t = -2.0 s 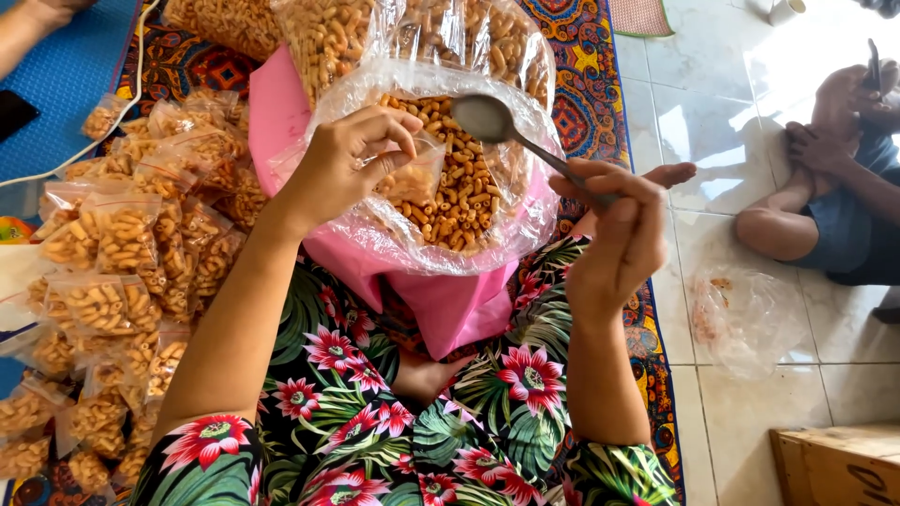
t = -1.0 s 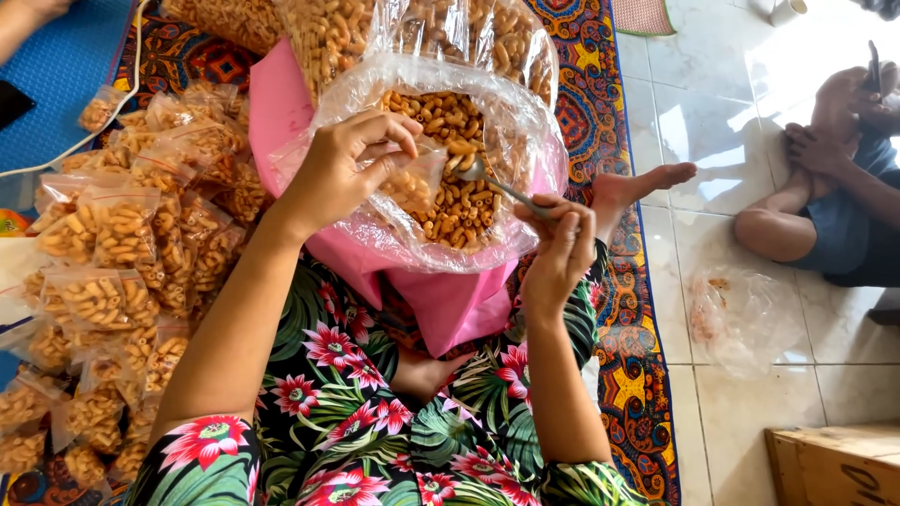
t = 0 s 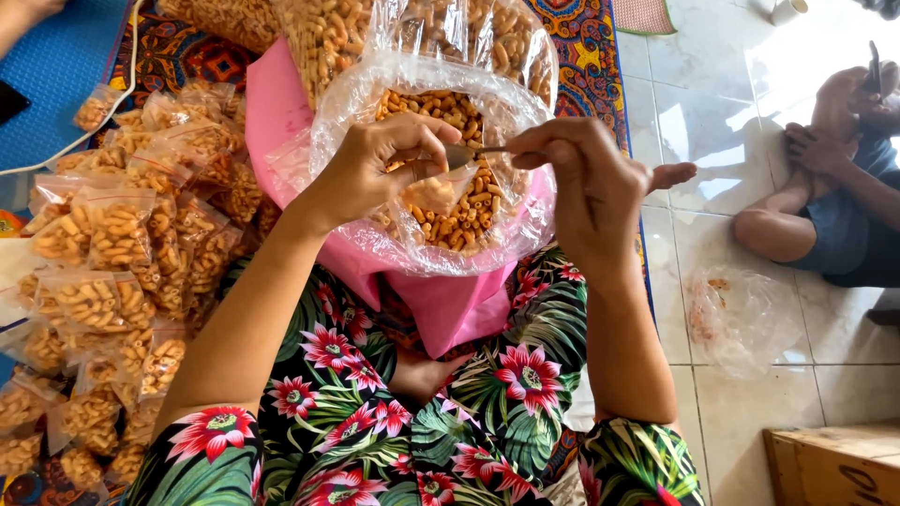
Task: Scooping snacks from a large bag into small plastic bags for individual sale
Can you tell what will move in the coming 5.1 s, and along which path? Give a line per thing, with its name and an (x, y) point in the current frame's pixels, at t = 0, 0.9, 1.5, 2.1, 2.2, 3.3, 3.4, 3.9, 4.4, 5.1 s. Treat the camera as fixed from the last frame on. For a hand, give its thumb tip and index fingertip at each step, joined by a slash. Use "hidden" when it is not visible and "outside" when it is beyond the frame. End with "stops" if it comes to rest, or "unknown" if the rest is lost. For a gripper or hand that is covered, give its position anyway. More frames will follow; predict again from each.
metal spoon: (485, 150) (469, 186) (525, 165) (518, 206) (504, 222) (534, 169) (528, 167) (493, 159) (492, 159) (486, 176)
small clear plastic snack bag: (433, 186) (407, 174) (431, 190) (407, 164) (403, 161) (429, 189) (429, 193) (430, 183) (426, 188) (413, 166)
left hand: (441, 162)/(444, 166) (403, 155)/(404, 158) (432, 163)/(436, 162) (393, 147)/(402, 145) (394, 144)/(399, 141) (433, 167)/(438, 167) (434, 167)/(438, 166) (434, 155)/(436, 156) (438, 154)/(440, 156) (416, 151)/(415, 150)
right hand: (560, 136)/(526, 144) (489, 210)/(478, 211) (623, 225)/(587, 215) (620, 217)/(591, 214) (596, 216)/(572, 223) (623, 223)/(590, 210) (609, 219)/(579, 208) (578, 187)/(542, 169) (571, 151)/(536, 153) (521, 190)/(505, 191)

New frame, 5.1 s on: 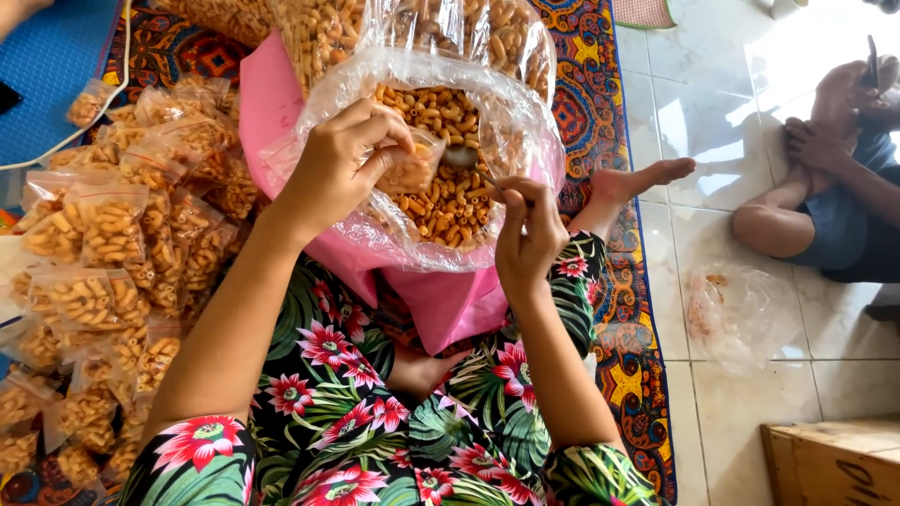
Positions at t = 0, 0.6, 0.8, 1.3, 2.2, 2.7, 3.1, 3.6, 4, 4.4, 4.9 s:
metal spoon: (481, 173) (513, 159) (518, 153) (495, 150) (565, 169) (505, 305) (501, 303) (483, 311) (450, 363) (473, 368) (484, 375)
small clear plastic snack bag: (408, 163) (423, 177) (427, 180) (427, 176) (444, 182) (454, 238) (453, 250) (459, 281) (393, 313) (155, 331) (178, 321)
left hand: (411, 148)/(409, 147) (418, 162)/(422, 162) (422, 161)/(427, 160) (421, 158)/(426, 157) (442, 179)/(444, 167) (463, 217)/(462, 215) (478, 274)/(484, 206) (481, 288)/(472, 275) (366, 301)/(384, 301) (120, 316)/(111, 294) (256, 157)/(247, 177)
right hand: (516, 187)/(500, 188) (598, 199)/(565, 193) (615, 201)/(579, 190) (588, 193)/(554, 168) (728, 255)/(674, 204) (488, 232)/(491, 239) (485, 254)/(490, 255) (491, 285)/(500, 291) (454, 307)/(449, 314) (475, 297)/(464, 308) (496, 302)/(483, 312)

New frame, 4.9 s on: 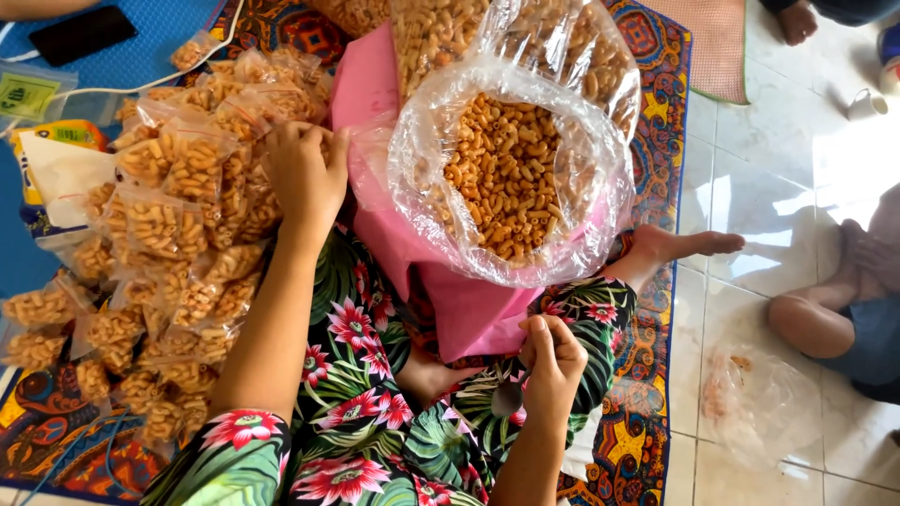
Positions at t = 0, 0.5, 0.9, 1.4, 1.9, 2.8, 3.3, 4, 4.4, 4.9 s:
metal spoon: (512, 389) (521, 392) (523, 392) (524, 390) (530, 387) hidden hidden hidden hidden (585, 191)
small clear plastic snack bag: hidden (370, 134) (368, 131) (368, 129) (343, 109) (503, 318) (523, 314) (495, 316) (495, 319) (475, 277)
left hand: (346, 132)/(332, 149) (374, 136)/(366, 137) (379, 129)/(377, 129) (361, 123)/(373, 119) (333, 114)/(321, 85) (475, 319)/(509, 292) (526, 356)/(535, 318) (480, 321)/(477, 324) (478, 327)/(475, 327) (454, 282)/(459, 277)
right hand: (539, 321)/(524, 328) (550, 322)/(533, 329) (555, 322)/(538, 328) (555, 322)/(539, 327) (559, 319)/(540, 325) (549, 305)/(555, 320) (524, 328)/(544, 346) (595, 298)/(561, 293) (596, 166)/(574, 145) (628, 235)/(595, 222)

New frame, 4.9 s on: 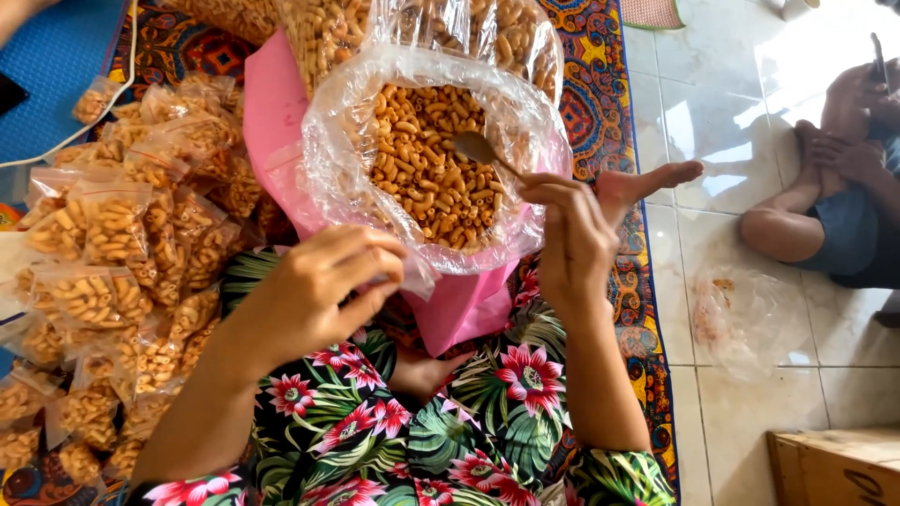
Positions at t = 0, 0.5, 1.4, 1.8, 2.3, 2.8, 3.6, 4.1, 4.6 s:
metal spoon: (503, 164) (476, 191) (542, 149) (508, 157) (511, 157) (518, 230) (522, 192) (528, 155) (488, 159)
small clear plastic snack bag: (415, 275) (413, 202) (442, 211) (458, 189) (465, 180) (409, 181) (422, 199) (431, 207) (434, 199)
left hand: (394, 285)/(398, 279) (396, 187)/(396, 182) (444, 192)/(455, 190) (462, 164)/(470, 164) (467, 163)/(476, 161) (384, 158)/(399, 152) (414, 184)/(419, 186) (435, 189)/(439, 191) (424, 172)/(443, 167)
right hand: (554, 200)/(521, 194) (529, 197)/(505, 206) (643, 106)/(614, 107) (552, 104)/(535, 124) (570, 133)/(550, 139) (584, 207)/(566, 219) (621, 203)/(589, 201) (629, 120)/(579, 126) (549, 125)/(524, 127)

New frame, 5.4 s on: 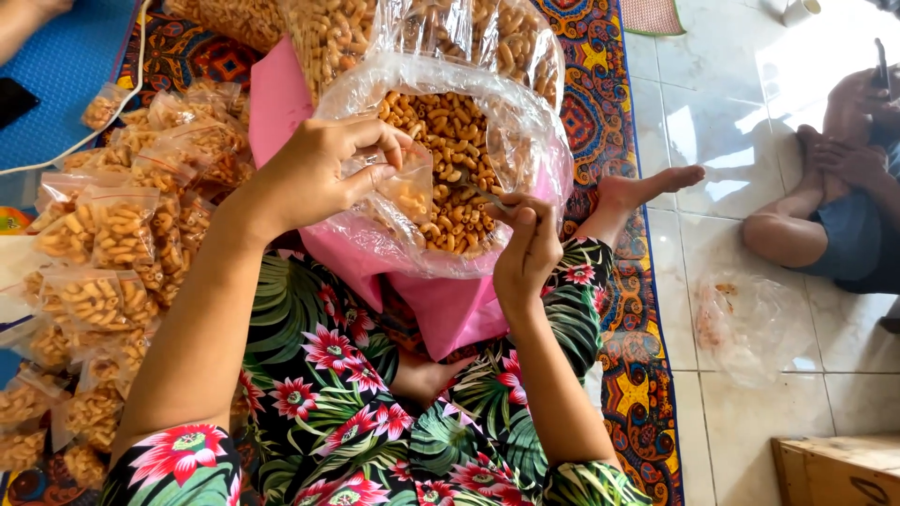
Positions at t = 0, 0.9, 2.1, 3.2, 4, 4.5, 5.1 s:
metal spoon: (485, 195) (524, 144) (480, 215) (527, 157) (552, 176) (470, 219) (506, 177)
small clear plastic snack bag: (408, 186) (442, 210) (403, 170) (436, 206) (419, 189) (400, 180) (417, 193)
left hand: (393, 171)/(394, 170) (450, 189)/(460, 181) (396, 157)/(406, 146) (446, 183)/(451, 180) (419, 167)/(422, 165) (389, 160)/(399, 153) (419, 170)/(424, 173)
right hand: (535, 209)/(510, 213) (607, 99)/(574, 99) (516, 226)/(509, 223) (624, 146)/(579, 141) (680, 182)/(642, 176) (524, 233)/(510, 225) (584, 217)/(556, 211)

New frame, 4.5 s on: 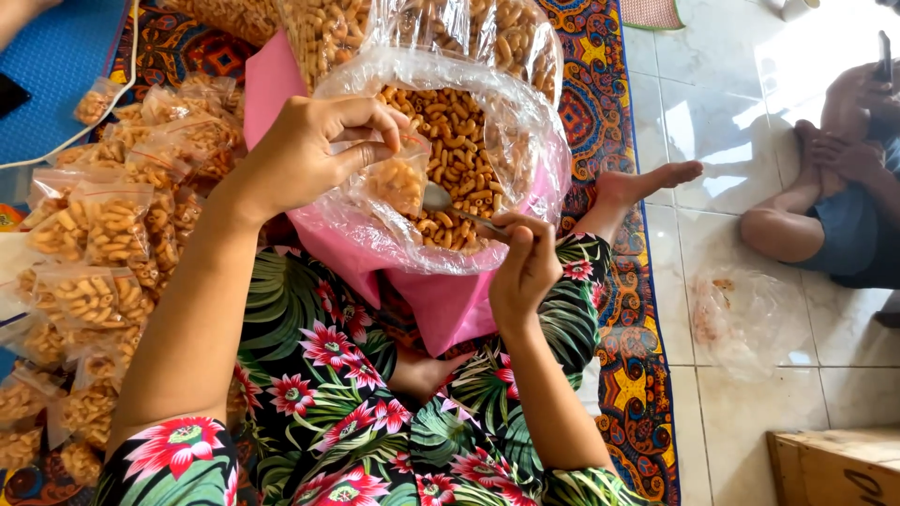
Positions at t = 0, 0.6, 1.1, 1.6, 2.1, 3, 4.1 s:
metal spoon: (467, 215) (503, 173) (516, 156) (506, 149) (509, 249) (452, 217) (544, 146)
small clear plastic snack bag: (397, 176) (414, 189) (424, 193) (428, 190) (412, 170) (408, 202) (440, 188)
left hand: (385, 156)/(396, 149) (415, 165)/(421, 169) (438, 165)/(440, 164) (441, 160)/(443, 160) (411, 139)/(407, 140) (406, 170)/(391, 149) (445, 151)/(443, 147)
right hand: (522, 229)/(507, 221) (582, 213)/(554, 206) (617, 191)/(581, 174) (594, 145)/(548, 140) (602, 221)/(571, 231) (501, 217)/(486, 212) (656, 161)/(622, 140)

